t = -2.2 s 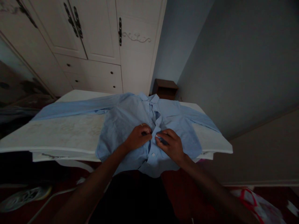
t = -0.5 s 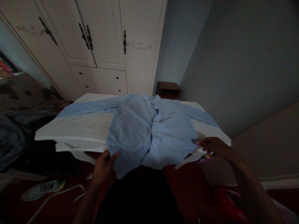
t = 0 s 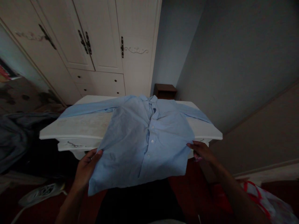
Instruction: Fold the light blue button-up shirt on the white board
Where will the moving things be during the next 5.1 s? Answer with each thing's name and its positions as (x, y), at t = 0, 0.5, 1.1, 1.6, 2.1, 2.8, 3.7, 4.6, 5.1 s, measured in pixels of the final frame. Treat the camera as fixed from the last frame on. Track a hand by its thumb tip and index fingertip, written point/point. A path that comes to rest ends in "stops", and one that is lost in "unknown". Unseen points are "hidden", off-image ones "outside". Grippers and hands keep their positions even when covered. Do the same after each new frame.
light blue button-up shirt: (149, 134) (150, 132) (150, 130) (150, 128) (150, 128) (150, 126) (151, 120) stops
left hand: (103, 151)/(103, 151) (107, 154)/(107, 160) (108, 162)/(106, 159) (146, 158)/(142, 152) (150, 162)/(148, 167) (149, 146)/(146, 154) (149, 121)/(152, 120) (150, 120)/(149, 122) (149, 119)/(149, 122)
right hand: (187, 143)/(192, 149) (191, 144)/(195, 148) (188, 148)/(191, 151) (175, 132)/(174, 135) (156, 122)/(156, 117) (162, 116)/(152, 111) (153, 119)/(152, 120) stops

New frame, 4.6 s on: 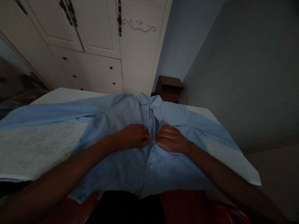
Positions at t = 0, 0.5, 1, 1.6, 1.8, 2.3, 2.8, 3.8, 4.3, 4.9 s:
left hand: (148, 141)/(147, 144) (146, 142)/(147, 144) (148, 140)/(149, 142) (151, 138)/(152, 142) (152, 139)/(152, 141) (152, 139)/(152, 141) (153, 139)/(152, 141) (153, 140)/(154, 141) (152, 146)/(153, 143) (150, 143)/(154, 144)

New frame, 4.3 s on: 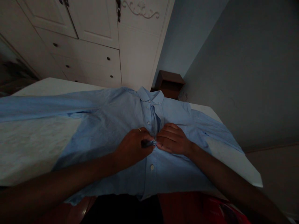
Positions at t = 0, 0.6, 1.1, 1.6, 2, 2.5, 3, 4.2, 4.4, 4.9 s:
left hand: (153, 146)/(155, 144) (151, 144)/(155, 145) (151, 142)/(156, 143) (151, 143)/(153, 141) (151, 143)/(154, 144) (150, 143)/(154, 142) (150, 142)/(155, 146) (152, 138)/(157, 142) stops

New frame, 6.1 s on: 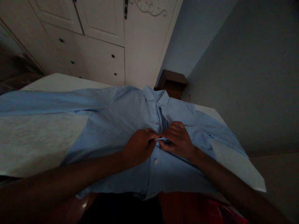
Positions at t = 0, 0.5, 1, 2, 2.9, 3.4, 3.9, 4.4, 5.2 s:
right hand: (159, 140)/(161, 139) (159, 140)/(159, 139) (159, 141)/(160, 139) (163, 141)/(160, 141) (165, 141)/(161, 140) (164, 138)/(161, 139) (163, 139)/(160, 140) (164, 139)/(161, 142) (166, 144)/(162, 143)

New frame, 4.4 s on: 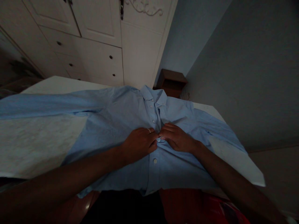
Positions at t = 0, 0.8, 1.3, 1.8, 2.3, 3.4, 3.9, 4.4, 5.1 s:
left hand: (156, 142)/(155, 140) (156, 142)/(159, 144) (158, 142)/(160, 143) (157, 137)/(157, 141) (159, 135)/(155, 142) (156, 133)/(151, 142) (156, 137)/(154, 137) (154, 137)/(160, 130) (138, 130)/(134, 113)
right hand: (162, 138)/(160, 140) (164, 142)/(160, 141) (165, 140)/(161, 142) (162, 136)/(160, 139) (163, 136)/(158, 133) (160, 140)/(160, 138) (161, 140)/(158, 138) (157, 141)/(156, 139) (172, 128)/(174, 120)

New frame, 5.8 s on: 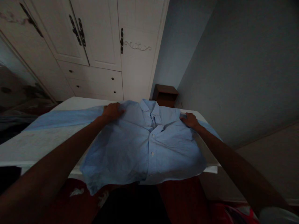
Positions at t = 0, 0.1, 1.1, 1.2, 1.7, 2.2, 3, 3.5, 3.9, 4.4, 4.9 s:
left hand: (124, 110)/(120, 106) (125, 110)/(120, 106) (144, 122)/(150, 121) (144, 124)/(151, 123) (151, 122)/(152, 122) (147, 124)/(152, 124) (148, 122)/(152, 122) (150, 121)/(152, 121) (151, 120)/(152, 122) (151, 121)/(152, 119) (151, 119)/(150, 120)
right hand: (180, 117)/(185, 114) (180, 116)/(183, 114) (168, 122)/(158, 119) (167, 124)/(157, 121) (154, 126)/(154, 122) (161, 125)/(158, 123) (154, 123)/(153, 124) (153, 122)/(153, 125) (153, 122)/(153, 124) stops

